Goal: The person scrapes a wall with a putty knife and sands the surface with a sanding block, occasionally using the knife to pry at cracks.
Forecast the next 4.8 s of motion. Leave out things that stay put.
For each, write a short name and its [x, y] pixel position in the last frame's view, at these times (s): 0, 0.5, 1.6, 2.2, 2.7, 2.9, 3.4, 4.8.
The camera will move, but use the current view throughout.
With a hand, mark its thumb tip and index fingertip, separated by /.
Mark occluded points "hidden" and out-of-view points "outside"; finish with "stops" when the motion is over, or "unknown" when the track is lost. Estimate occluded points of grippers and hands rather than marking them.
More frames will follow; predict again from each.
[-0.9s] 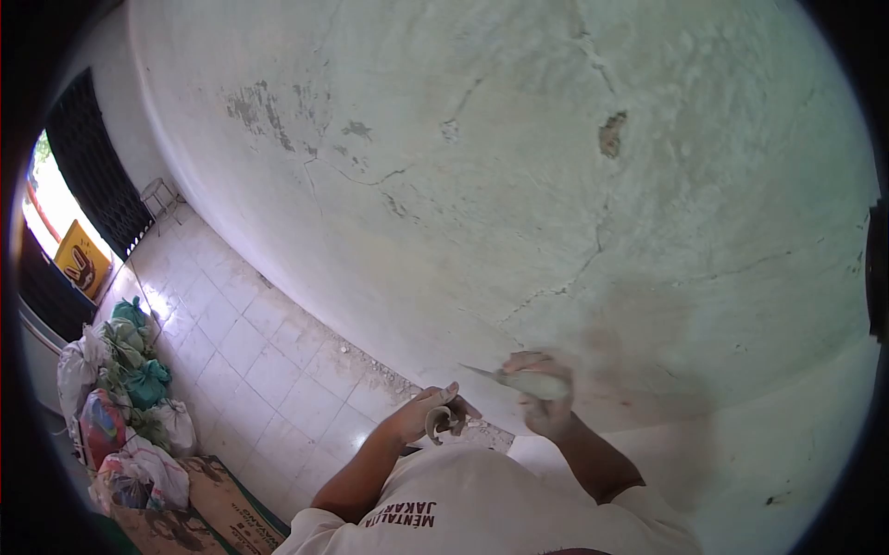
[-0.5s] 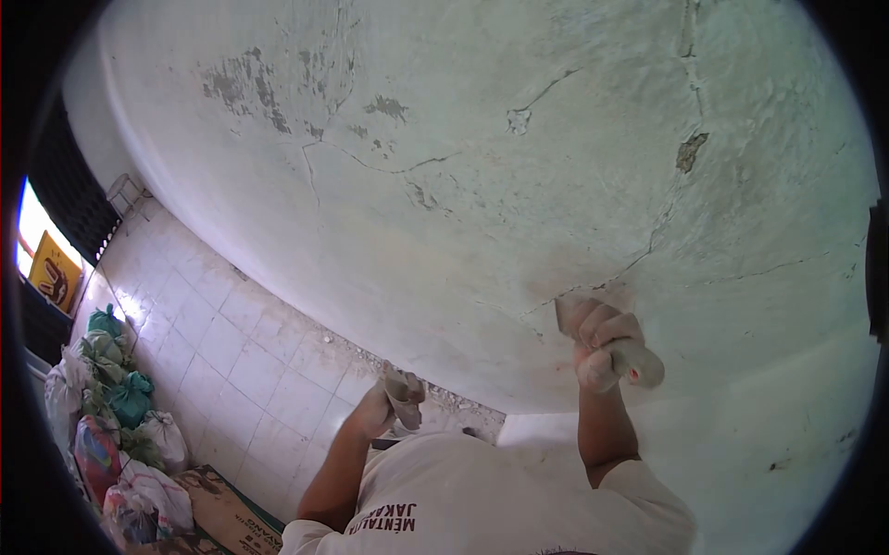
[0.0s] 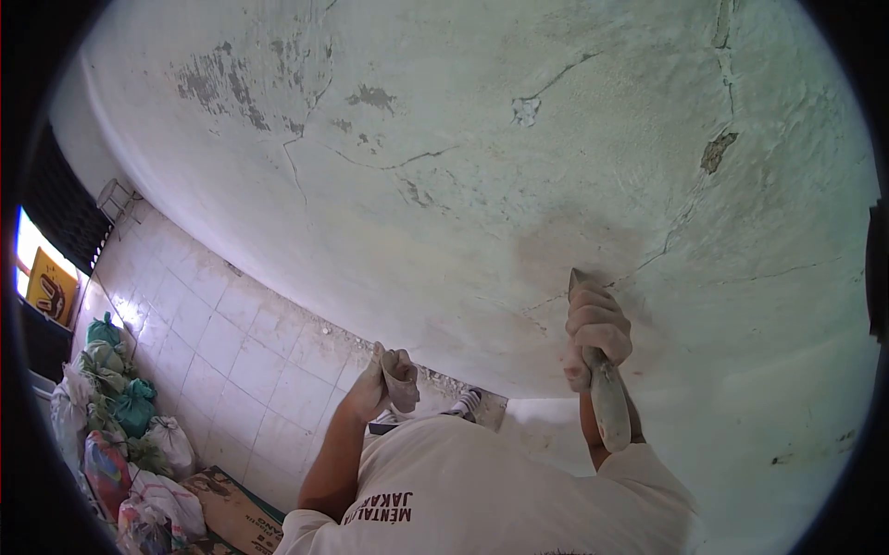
metal putty knife with pale green handle: [594, 355] [622, 337] [612, 348] [615, 353] [618, 348] [616, 347] [475, 417] [555, 388]
brown sandpaper block: [400, 384] [440, 365] [433, 383] [418, 397] [399, 407] [395, 417] [389, 434] [493, 429]
left hand: [373, 340]/[401, 370] [424, 321]/[438, 353] [424, 336]/[433, 366] [402, 370]/[411, 382] [398, 389]/[411, 385] [394, 397]/[407, 393] [386, 426]/[392, 411] [502, 424]/[501, 424]
right hand: [569, 374]/[582, 338] [611, 357]/[604, 329] [602, 357]/[605, 340] [602, 361]/[601, 339] [615, 363]/[603, 334] [598, 358]/[590, 325] [467, 430]/[462, 418] [552, 377]/[549, 368]

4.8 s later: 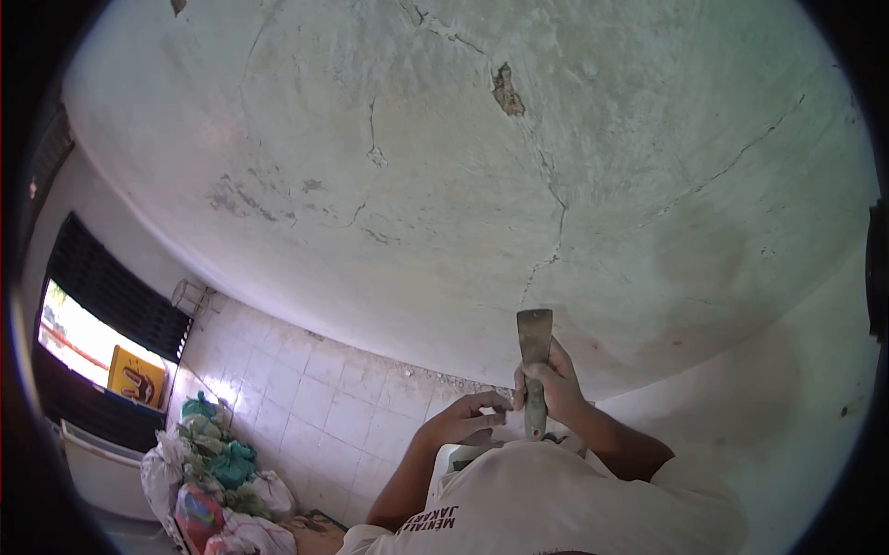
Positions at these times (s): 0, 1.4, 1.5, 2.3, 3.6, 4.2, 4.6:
metal putty knife with pale green handle: [535, 372] [487, 319] [488, 321] [484, 322] [491, 317] [491, 327] [500, 336]
brown sandpaper block: [497, 420] [449, 379] [451, 380] [440, 380] [457, 372] [461, 384] [468, 386]
left hand: [502, 414]/[509, 416] [468, 350]/[459, 367] [469, 352]/[463, 369] [466, 351]/[453, 367] [472, 339]/[467, 363] [479, 351]/[475, 372] [482, 353]/[478, 374]
right hand: [528, 361]/[526, 353] [498, 283]/[497, 288] [498, 283]/[498, 287] [495, 285]/[494, 292] [501, 281]/[499, 286] [501, 291]/[499, 302] unknown

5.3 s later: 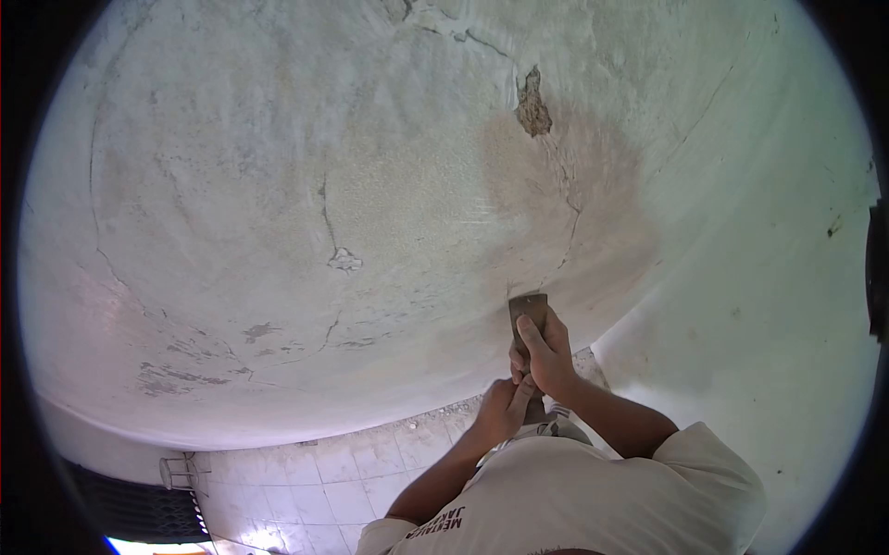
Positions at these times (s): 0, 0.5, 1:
metal putty knife with pale green handle: [529, 351] [535, 376] [476, 422]
brown sandpaper block: [535, 411] [543, 428] [551, 411]
left hand: [529, 378]/[534, 392] [533, 393]/[543, 405] [497, 432]/[510, 400]
right hand: [522, 318]/[522, 325] [538, 360]/[533, 350] [561, 429]/[543, 416]

